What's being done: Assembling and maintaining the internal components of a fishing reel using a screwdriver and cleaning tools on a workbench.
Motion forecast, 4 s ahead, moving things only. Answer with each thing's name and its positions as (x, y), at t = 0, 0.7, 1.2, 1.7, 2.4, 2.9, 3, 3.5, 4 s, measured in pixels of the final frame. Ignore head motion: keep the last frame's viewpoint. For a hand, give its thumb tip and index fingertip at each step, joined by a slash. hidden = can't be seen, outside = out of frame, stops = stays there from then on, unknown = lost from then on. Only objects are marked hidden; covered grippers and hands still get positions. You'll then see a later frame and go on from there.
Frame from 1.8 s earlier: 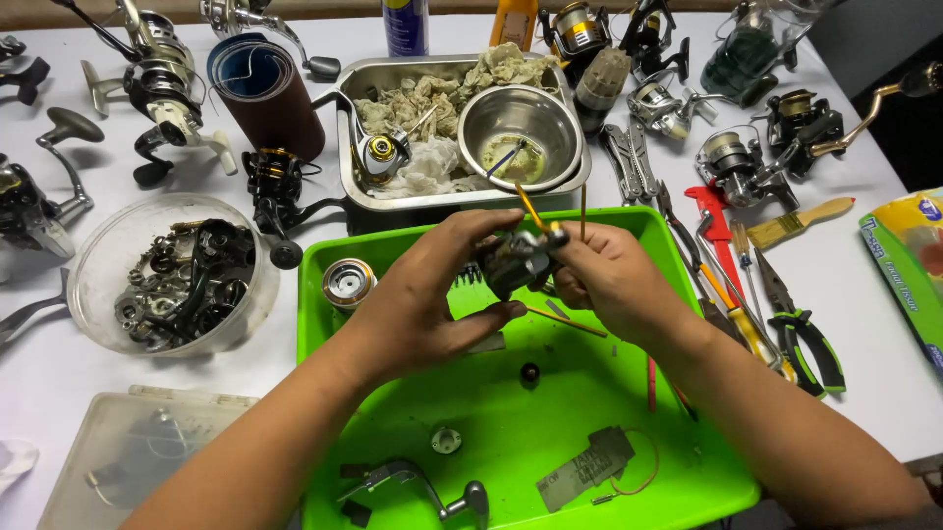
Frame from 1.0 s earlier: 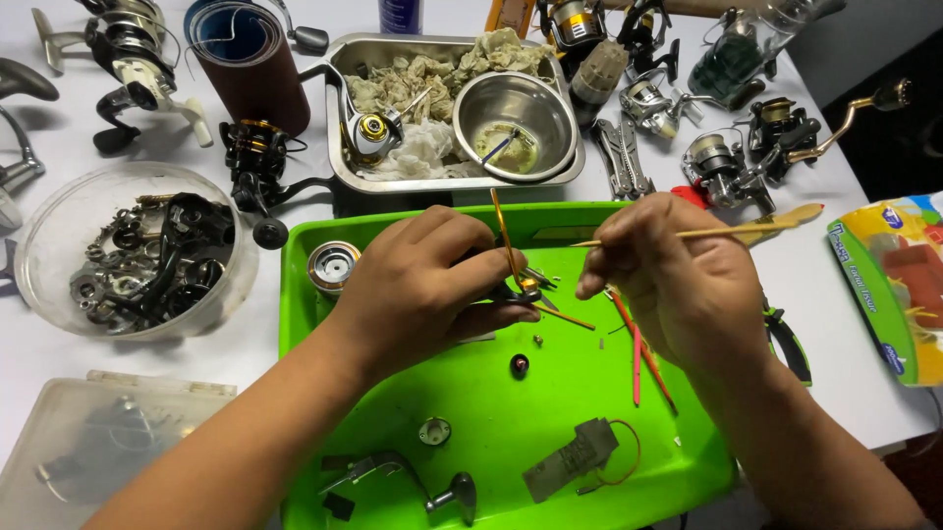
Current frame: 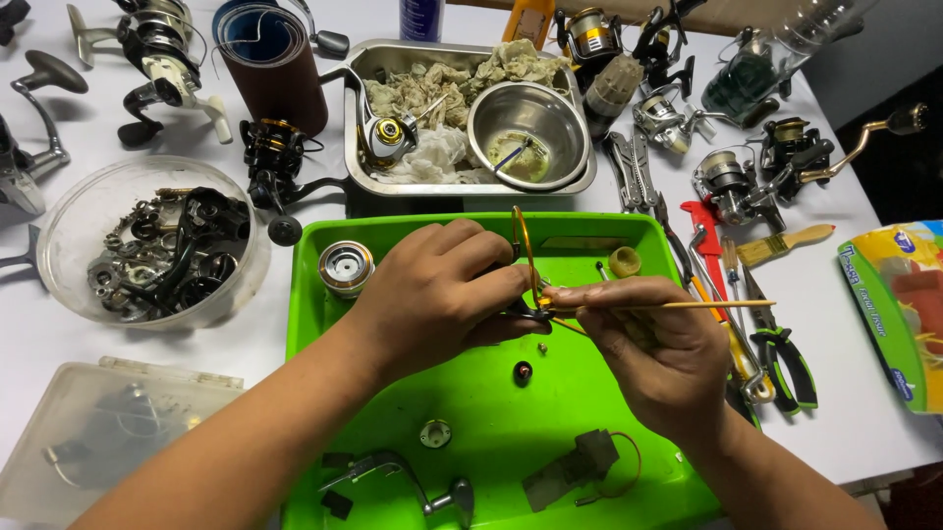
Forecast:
long wooden skewer: (663, 305) (661, 305) (663, 309) (658, 316) (658, 314) (658, 309) (659, 309) (659, 299) (621, 312)
left hand: (546, 326)/(521, 277) (544, 325)/(520, 277) (546, 325)/(519, 278) (544, 325)/(521, 275) (542, 324)/(528, 271) (541, 326)/(529, 259) (541, 328)/(531, 256) (544, 333)/(494, 314) (531, 336)/(486, 322)
right hand: (588, 318)/(590, 304) (587, 318)/(591, 306) (587, 321)/(592, 308) (580, 324)/(582, 314) (582, 323)/(583, 314) (583, 322)/(585, 309) (583, 321)/(585, 307) (582, 311)/(584, 295) (544, 324)/(547, 305)

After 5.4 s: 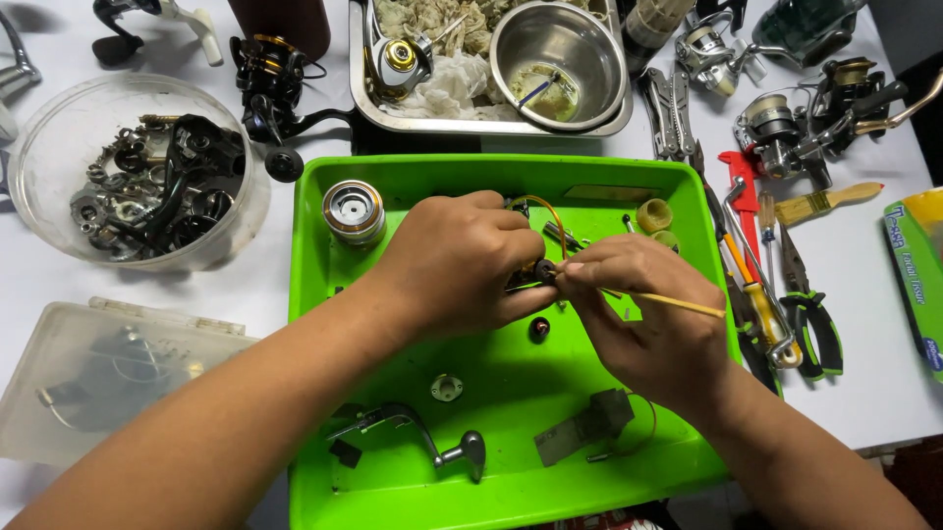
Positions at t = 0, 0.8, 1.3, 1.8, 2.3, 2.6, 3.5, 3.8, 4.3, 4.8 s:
fishing reel rotor with gold bail wire: (530, 268) (530, 255) (528, 247) (499, 184) (510, 217) (550, 242) (562, 253) (540, 233) (531, 178) (520, 154)
long wooden skewer: (648, 296) (665, 277) (680, 268) (716, 277) (610, 263) (656, 242) (648, 240) (671, 184) (696, 190) (647, 371)
left hand: (559, 290)/(512, 270) (559, 278)/(543, 249) (547, 266)/(534, 238) (510, 170)/(486, 109) (508, 158)/(514, 152) (538, 199)/(554, 228) (557, 272)/(578, 254) (545, 262)/(566, 230) (523, 177)/(543, 167) (513, 178)/(537, 142)
right hand: (561, 283)/(572, 280) (575, 265)/(585, 259) (583, 270)/(602, 260) (618, 273)/(616, 258) (562, 271)/(569, 233) (611, 220)/(585, 228) (615, 216)/(582, 235) (643, 219)/(613, 177) (670, 215)/(639, 199) (634, 355)/(618, 333)

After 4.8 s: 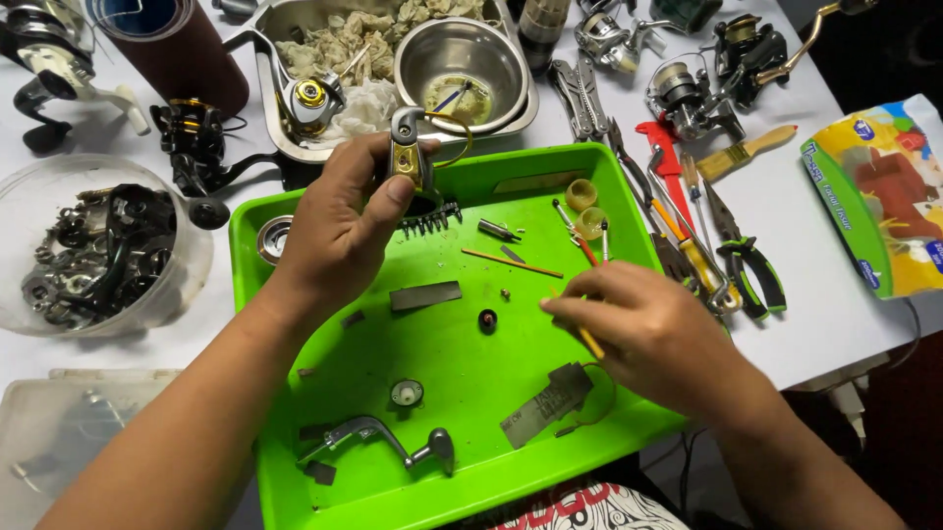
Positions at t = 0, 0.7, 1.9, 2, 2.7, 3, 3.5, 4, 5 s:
fishing reel rotor with gold bail wire: (411, 159) (409, 187) (426, 201) (425, 201) (389, 181) (386, 181) (394, 186) (406, 193) (388, 186)
long wooden skewer: (585, 336) (525, 364) stops
yellow-handled screwdriver with orange shaft: (693, 256) (693, 256) (694, 250) (700, 244) (544, 200) (522, 208) (522, 213) (523, 222) (507, 216)
left hand: (404, 182)/(429, 145) (425, 210)/(439, 166) (453, 231)/(458, 192) (453, 233)/(456, 196) (442, 221)/(395, 157) (434, 217)/(387, 155) (438, 218)/(392, 158) (440, 223)/(396, 176) (413, 200)/(375, 181)
right hand: (568, 323)/(546, 304) (716, 258)/(700, 242) (696, 267)/(712, 258) (706, 262)/(722, 249) (570, 228)/(560, 182) (548, 235)/(535, 191) (550, 237)/(536, 199) (528, 245)/(518, 204) (515, 233)/(512, 199)

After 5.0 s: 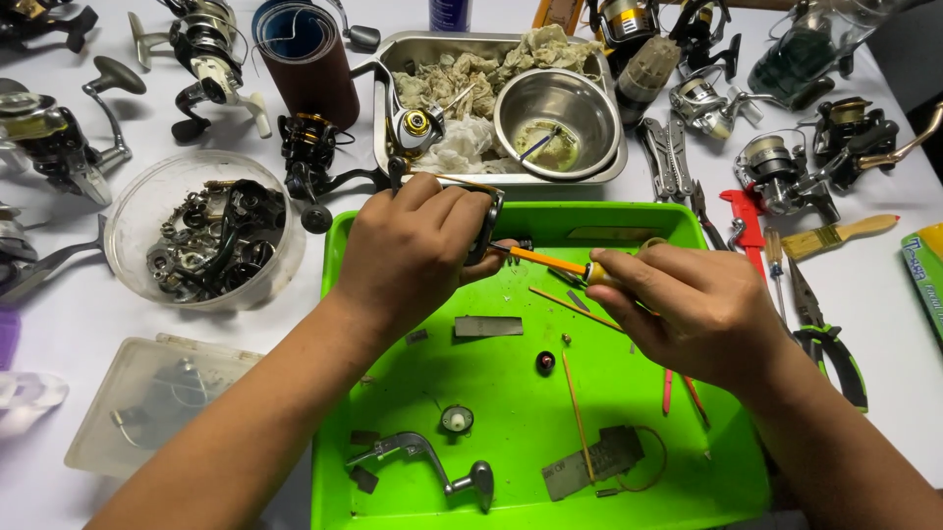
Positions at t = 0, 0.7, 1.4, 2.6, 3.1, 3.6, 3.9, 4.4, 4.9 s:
left hand: (500, 240)/(470, 218) (495, 232)/(467, 214) (487, 246)/(465, 222) (482, 248)/(461, 224) (482, 243)/(460, 220) (483, 249)/(459, 225) (486, 251)/(461, 223) (484, 243)/(462, 221) (494, 263)/(465, 221)
right hand: (598, 289)/(601, 256) (591, 283)/(592, 257) (599, 286)/(599, 262) (592, 285)/(593, 260) (589, 284)/(589, 255) (595, 290)/(592, 255) (605, 287)/(597, 233) (609, 287)/(596, 237) (617, 279)/(596, 224)

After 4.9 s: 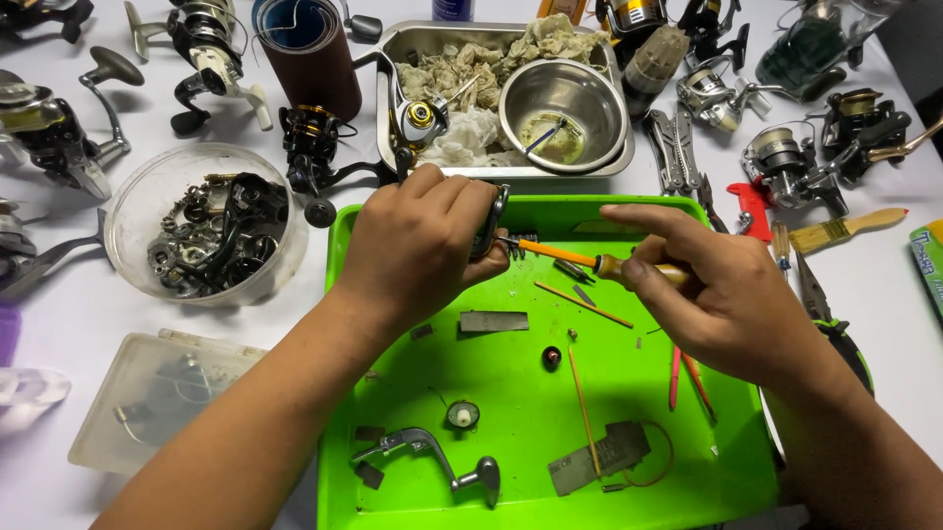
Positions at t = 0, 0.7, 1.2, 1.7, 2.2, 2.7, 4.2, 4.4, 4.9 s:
fishing reel rotor with gold bail wire: (489, 221) (486, 217) (487, 220) (488, 220) (489, 221) (489, 220) (472, 217) (494, 265) (494, 255)
yellow-handled screwdriver with orange shaft: (607, 266) (606, 267) (608, 267) (607, 269) (608, 266) (606, 269) (613, 278) (611, 282) (610, 291)
left hand: (498, 258)/(470, 215) (490, 239)/(472, 208) (494, 245)/(470, 214) (493, 248)/(470, 212) (492, 242)/(471, 215) (493, 252)/(470, 215) (488, 230)/(470, 200) (504, 295)/(515, 250) (506, 286)/(501, 252)
right hand: (625, 274)/(604, 218) (615, 299)/(604, 219) (625, 282)/(595, 230) (617, 302)/(600, 224) (610, 302)/(596, 235) (609, 294)/(589, 244) (624, 301)/(581, 263) (625, 306)/(583, 272) (628, 309)/(584, 281)

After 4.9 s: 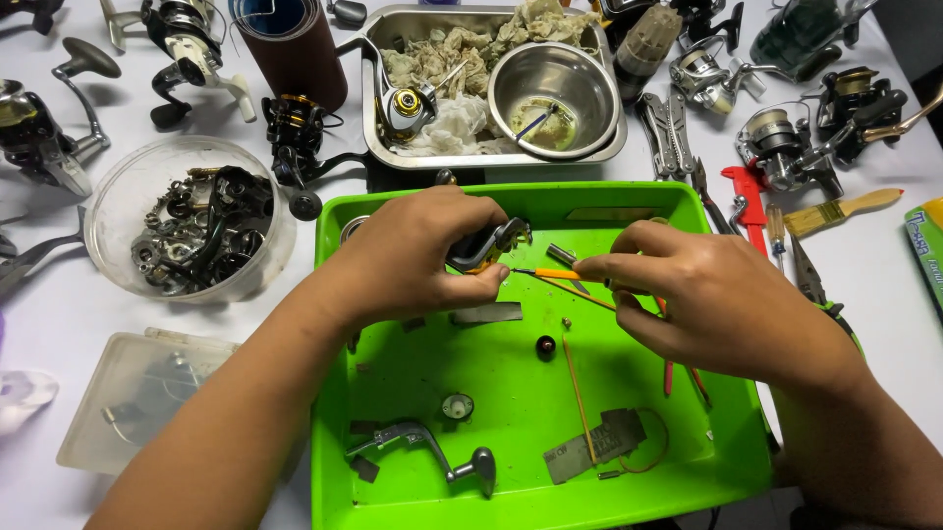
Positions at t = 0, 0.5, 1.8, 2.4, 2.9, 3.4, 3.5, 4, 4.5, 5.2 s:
fishing reel rotor with gold bail wire: (486, 246) (493, 248) (493, 252) (488, 265) (484, 266) (479, 231) (479, 219) (488, 219) (491, 229) (492, 228)
yellow-handled screwdriver with orange shaft: (604, 280) (605, 279) (606, 284) (605, 285) (608, 291) (694, 230) (777, 216) (760, 287) (771, 303) (771, 303)
left hand: (499, 277)/(493, 242) (519, 285)/(511, 245) (511, 289)/(509, 257) (504, 296)/(494, 286) (499, 297)/(472, 288) (501, 257)/(478, 249) (505, 242)/(495, 233) (520, 247)/(508, 231) (527, 258)/(496, 242) (513, 276)/(522, 224)
right hand: (623, 298)/(578, 270) (619, 300)/(575, 271) (619, 308)/(580, 279) (622, 308)/(580, 278) (625, 314)/(583, 282) (698, 264)/(672, 212) (772, 234)/(757, 187) (755, 292)/(766, 284) (515, 282)/(499, 230) (542, 256)/(542, 253)

